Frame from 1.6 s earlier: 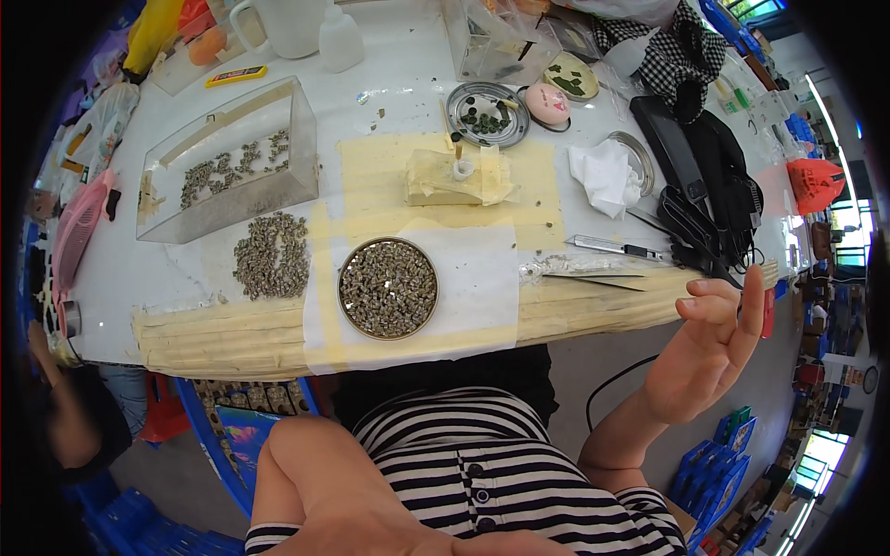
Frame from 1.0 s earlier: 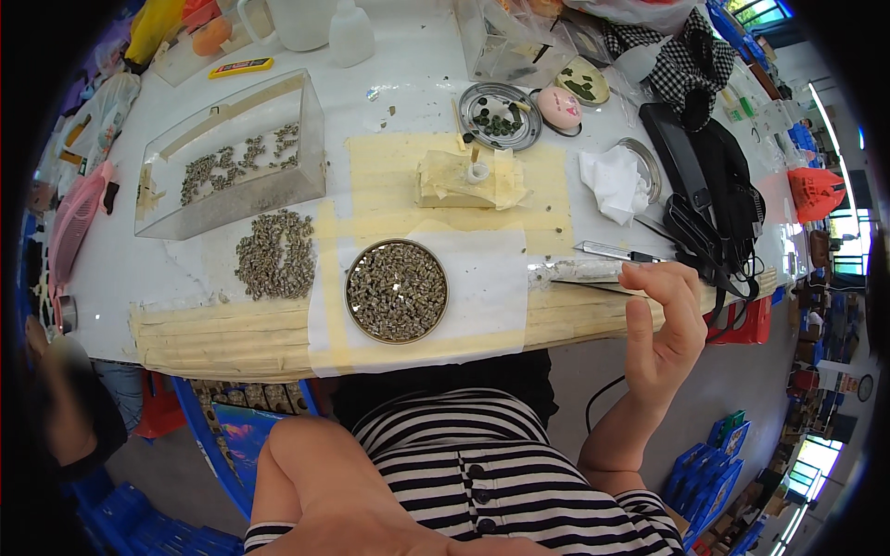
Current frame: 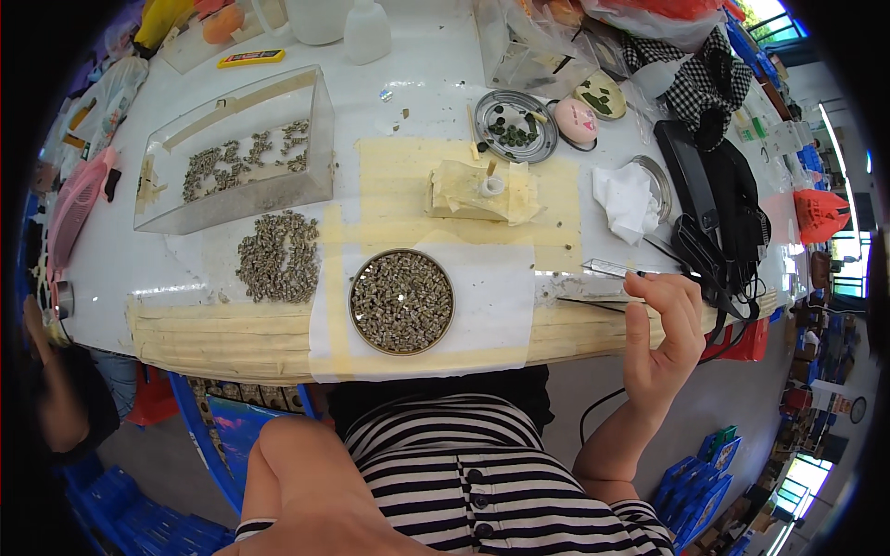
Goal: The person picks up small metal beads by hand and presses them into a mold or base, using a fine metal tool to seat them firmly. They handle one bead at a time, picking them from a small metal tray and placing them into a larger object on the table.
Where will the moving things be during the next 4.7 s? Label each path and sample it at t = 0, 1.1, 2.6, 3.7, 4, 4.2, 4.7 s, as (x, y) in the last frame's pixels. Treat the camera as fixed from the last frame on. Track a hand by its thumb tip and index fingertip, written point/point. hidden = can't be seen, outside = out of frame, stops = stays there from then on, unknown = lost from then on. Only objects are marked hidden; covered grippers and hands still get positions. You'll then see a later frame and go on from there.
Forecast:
small metal bead: hidden hidden (438, 282) (451, 297) (448, 293) (437, 283) (450, 298)
left hand: outside (294, 278)/(285, 262) (433, 299)/(420, 258) (441, 312)/(438, 288) (437, 306)/(432, 285) (427, 296)/(418, 279) (434, 311)/(430, 293)
right hand: (624, 302)/(632, 280) (616, 294)/(623, 291) (452, 285)/(447, 267) (452, 296)/(449, 290) (452, 293)/(448, 286) (453, 296)/(442, 282) (454, 304)/(439, 287)

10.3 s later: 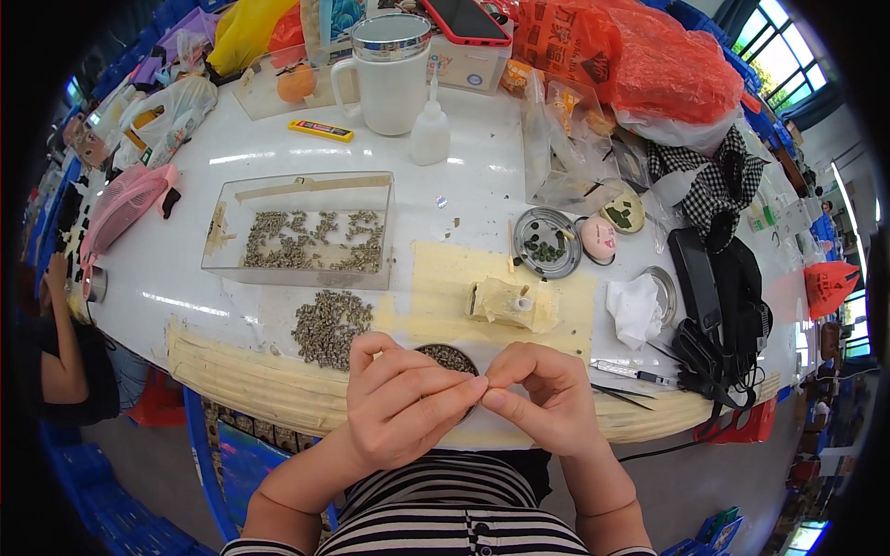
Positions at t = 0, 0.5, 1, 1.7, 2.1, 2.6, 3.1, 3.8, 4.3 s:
left hand: (465, 401)/(480, 379) (466, 389)/(477, 377) (472, 391)/(479, 378) (464, 400)/(476, 387) (468, 389)/(474, 378) (470, 386)/(474, 379) (471, 388)/(477, 381) (464, 387)/(463, 374) (465, 384)/(463, 377)
right hand: (483, 397)/(485, 390) (479, 392)/(483, 382) (477, 393)/(486, 382) (483, 398)/(486, 388) (482, 395)/(483, 380) (484, 395)/(486, 382) (489, 387)/(486, 381) (475, 377)/(485, 361) (479, 376)/(482, 365)

